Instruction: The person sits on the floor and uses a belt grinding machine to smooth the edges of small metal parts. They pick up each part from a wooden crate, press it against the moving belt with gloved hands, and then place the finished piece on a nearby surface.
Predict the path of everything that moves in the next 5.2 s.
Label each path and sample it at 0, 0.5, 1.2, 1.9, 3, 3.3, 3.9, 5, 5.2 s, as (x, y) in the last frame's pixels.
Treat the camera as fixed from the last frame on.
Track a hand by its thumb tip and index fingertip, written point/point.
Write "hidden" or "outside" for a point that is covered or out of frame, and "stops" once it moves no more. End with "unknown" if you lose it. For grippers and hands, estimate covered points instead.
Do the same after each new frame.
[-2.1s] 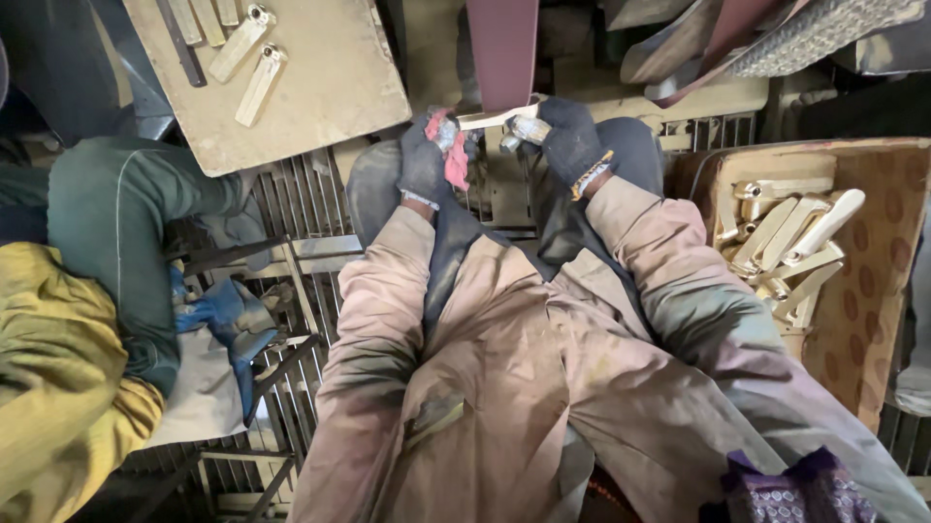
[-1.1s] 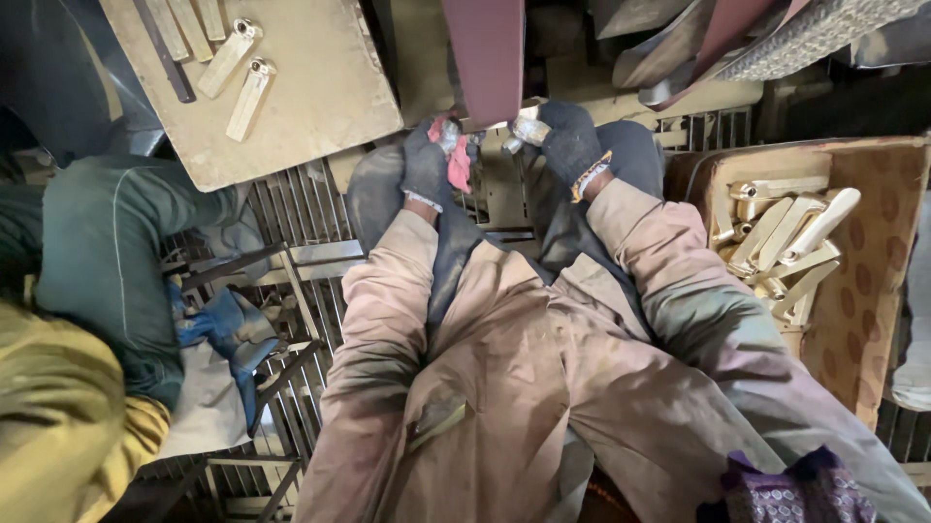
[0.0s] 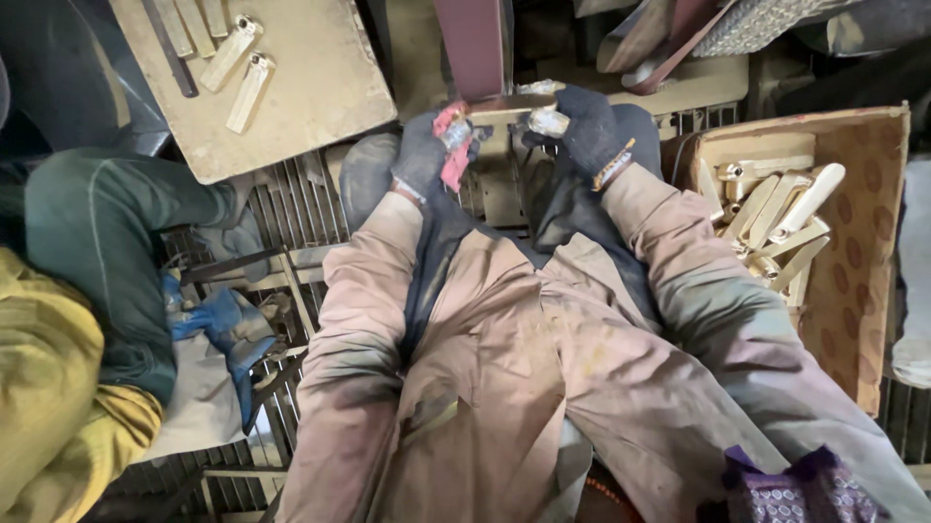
brass lever handle: (509, 109) (510, 110) (505, 110) (497, 116) (505, 134) (527, 199) (505, 172) (476, 112) (474, 116)
left hand: (450, 118)/(461, 107) (470, 115)/(471, 93) (467, 120)/(466, 101) (461, 120)/(465, 105) (458, 163)/(463, 141) (482, 235)/(485, 203) (452, 209)/(454, 176) (428, 122)/(431, 106) (429, 122)/(431, 112)
right hand: (531, 106)/(522, 91) (538, 99)/(533, 88) (531, 98)/(526, 87) (528, 98)/(521, 86) (534, 133)/(532, 110) (564, 205)/(551, 167) (547, 187)/(541, 158) (500, 107)/(498, 114) (501, 107)/(503, 116)

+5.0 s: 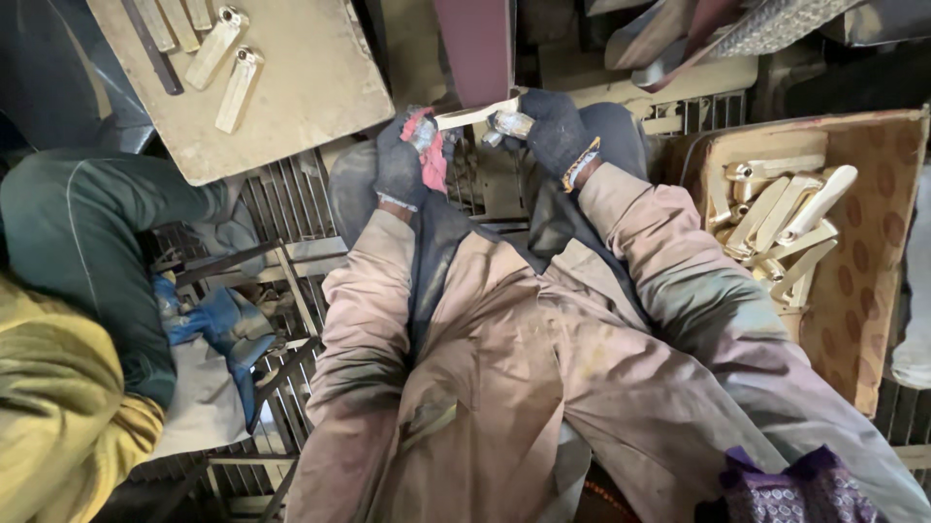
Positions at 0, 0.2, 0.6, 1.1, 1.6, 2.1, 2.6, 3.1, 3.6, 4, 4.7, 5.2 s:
brass lever handle: (474, 115) (472, 118) (492, 145) (541, 208) (581, 220) (692, 229) (792, 239) stops
brass lever handle: (239, 90) (239, 90) (239, 90) (239, 90) (239, 90) (239, 90) (239, 90) (239, 90) (239, 90) (260, 103) (302, 119) (334, 189)
left hand: (425, 127)/(427, 111) (425, 127)/(428, 116) (443, 182)/(448, 161) (510, 274)/(508, 236) (550, 281)/(547, 246) (524, 265)/(542, 246) (521, 257)/(537, 237) (506, 246)/(514, 230) (328, 192)/(339, 190) (240, 140)/(240, 141) (292, 150)/(291, 148) (303, 248)/(323, 226)
right hand: (499, 120)/(497, 126) (500, 118)/(502, 127) (523, 153)/(515, 141) (610, 177)/(562, 166) (668, 200)/(626, 175) (803, 220)/(775, 183) (889, 238)/(906, 212) (606, 211)/(603, 174) (578, 192)/(568, 166) (575, 187)/(560, 164) (569, 178)/(556, 160) (577, 190)/(565, 172)

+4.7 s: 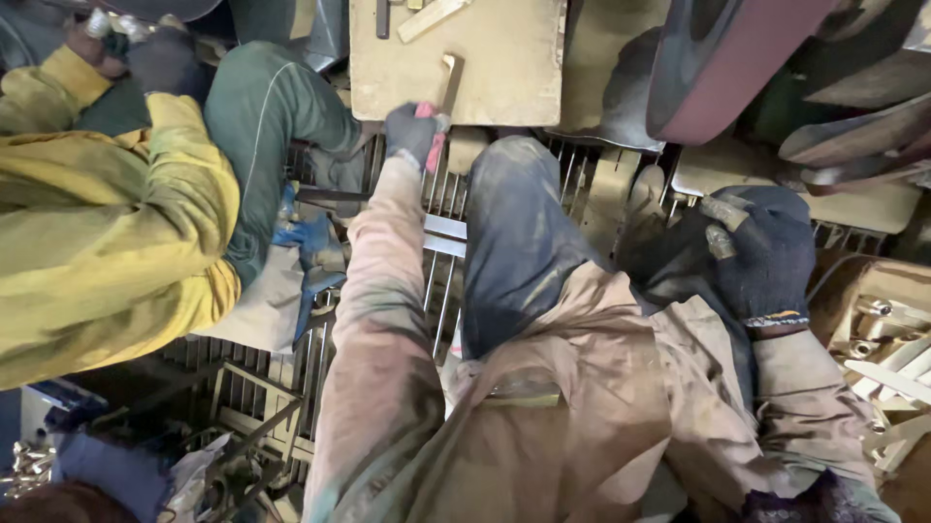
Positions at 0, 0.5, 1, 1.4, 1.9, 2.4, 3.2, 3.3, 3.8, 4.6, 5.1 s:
brass lever handle: (447, 90) (451, 168) (603, 273) (646, 282) (641, 272) (626, 192) (615, 143) (616, 143) (628, 143) (655, 146) (648, 215)
left hand: (435, 112)/(434, 111) (415, 201)/(437, 189) (534, 280)/(557, 270) (568, 279)/(588, 263) (571, 279)/(585, 252) (550, 190)/(569, 172) (560, 145)/(566, 132) (561, 141)/(567, 130) (570, 142)/(576, 130) (594, 143)/(599, 136) (577, 208)/(589, 186)
right hand: (711, 232)/(707, 211) (714, 246)/(712, 225) (669, 321)/(664, 273) (698, 288)/(703, 274) (690, 280)/(677, 262) (666, 218)/(654, 204) (654, 149)/(648, 156) (656, 149)/(649, 151) (666, 152)/(658, 155) (690, 157)/(679, 157) (690, 245)/(692, 235)

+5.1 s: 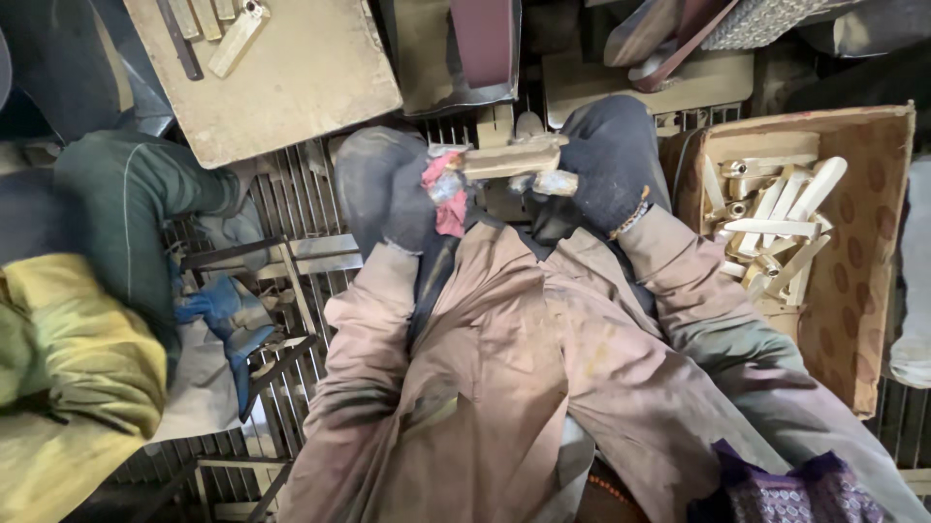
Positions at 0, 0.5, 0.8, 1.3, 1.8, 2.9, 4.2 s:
brass lever handle: (509, 160) (467, 104) (466, 106) (466, 105) (473, 101) (479, 97) (492, 96)
left hand: (452, 177)/(456, 152) (417, 125)/(422, 101) (421, 121)/(423, 106) (421, 114)/(427, 105) (426, 121)/(428, 98) (443, 116)/(442, 106) (452, 114)/(453, 103)
right hand: (546, 174)/(547, 165) (498, 112)/(489, 108) (488, 108)/(486, 109) (491, 100)/(490, 108) (494, 105)/(497, 111) (508, 97)/(504, 101) (510, 102)/(509, 93)

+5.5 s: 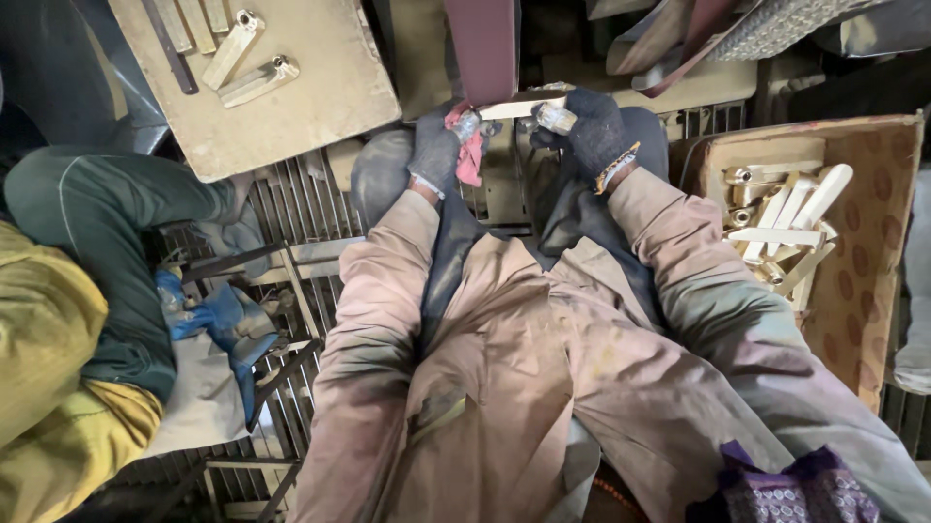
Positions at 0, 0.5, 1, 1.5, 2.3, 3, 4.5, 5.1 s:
brass lever handle: (518, 106) (517, 105) (516, 106) (510, 111) (505, 113) (535, 210) (515, 102) (498, 111)
left hand: (466, 122)/(471, 111) (465, 122)/(470, 105) (466, 122)/(469, 104) (458, 131)/(462, 114) (460, 130)/(464, 110) (486, 254)/(485, 218) (464, 120)/(467, 111) (452, 125)/(453, 107)
right hand: (542, 113)/(534, 97) (539, 103)/(533, 87) (539, 106)/(534, 91) (533, 107)/(527, 93) (535, 102)/(528, 95) (572, 223)/(554, 183) (540, 100)/(532, 98) (522, 111)/(515, 99)

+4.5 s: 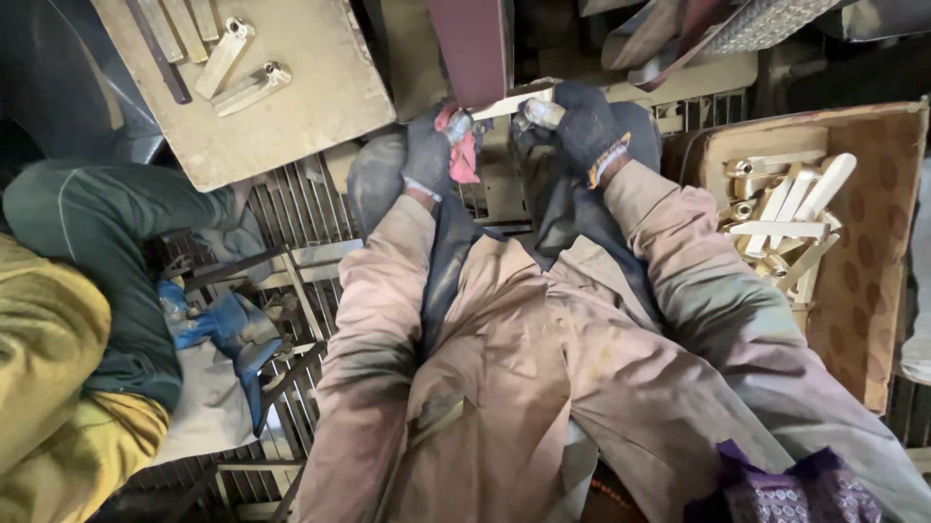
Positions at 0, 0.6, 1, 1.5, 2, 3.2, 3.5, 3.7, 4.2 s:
brass lever handle: (508, 105) (491, 114) (479, 118) (473, 114) (469, 119) (560, 208) (550, 206) (531, 202) (463, 126)
left hand: (458, 123)/(461, 114) (446, 129)/(446, 110) (440, 136)/(439, 115) (424, 136)/(430, 113) (423, 138)/(423, 118) (509, 241)/(517, 230) (502, 253)/(507, 219) (489, 242)/(487, 209) (400, 147)/(412, 129)
right hand: (532, 103)/(524, 101) (515, 115)/(507, 103) (504, 117)/(499, 120) (496, 120)/(493, 119) (491, 126)/(488, 124) (598, 203)/(576, 167) (583, 202)/(566, 156) (570, 215)/(549, 173) (496, 136)/(493, 126)

